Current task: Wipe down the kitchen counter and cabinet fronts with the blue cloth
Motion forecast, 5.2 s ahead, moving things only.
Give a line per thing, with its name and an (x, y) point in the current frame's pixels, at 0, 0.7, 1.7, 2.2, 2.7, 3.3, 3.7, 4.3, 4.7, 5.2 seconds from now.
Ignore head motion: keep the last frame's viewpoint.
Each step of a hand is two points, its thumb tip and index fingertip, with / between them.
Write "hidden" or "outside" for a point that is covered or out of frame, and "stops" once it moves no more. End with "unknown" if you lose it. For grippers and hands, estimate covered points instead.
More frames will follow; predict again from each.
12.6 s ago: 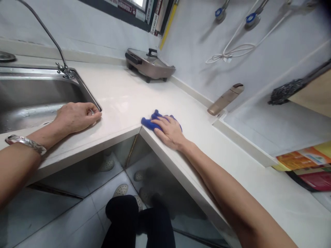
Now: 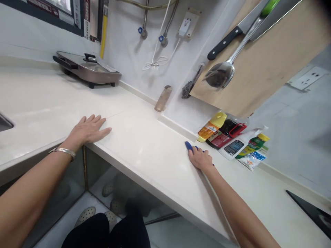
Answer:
blue cloth: (194, 150) (149, 121) (162, 175) (122, 145) (149, 125) (197, 153) (193, 170) (142, 146) (135, 123) (107, 113)
left hand: (110, 129)/(104, 120) (111, 131)/(105, 121) (107, 127)/(105, 122) (106, 125)/(107, 123) (106, 123)/(105, 120) (109, 126)/(106, 121) unknown
right hand: (190, 151)/(193, 150) (140, 119)/(143, 119) (161, 195)/(150, 184) (117, 158)/(110, 149) (145, 128)/(143, 123) (191, 154)/(190, 149) (185, 177)/(182, 166) (136, 154)/(131, 146) (129, 125)/(128, 122) (95, 115)/(99, 111)

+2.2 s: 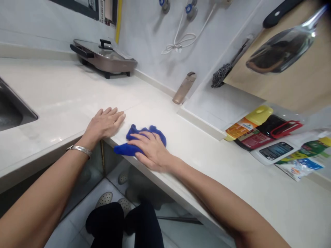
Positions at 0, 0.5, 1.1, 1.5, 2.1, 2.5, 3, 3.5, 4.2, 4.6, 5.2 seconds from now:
blue cloth: (140, 141) (168, 118) (223, 153) (220, 174) (160, 142) (152, 115) (123, 103) (102, 106) (141, 97) (139, 127) (136, 137)
right hand: (135, 155)/(127, 144) (162, 121)/(160, 116) (216, 154)/(215, 147) (210, 180)/(205, 167) (154, 151)/(148, 141) (145, 118)/(144, 114) (110, 106)/(114, 102) (106, 105)/(104, 101) (148, 77)/(149, 78) (139, 118)/(144, 110) (127, 135)/(131, 128)

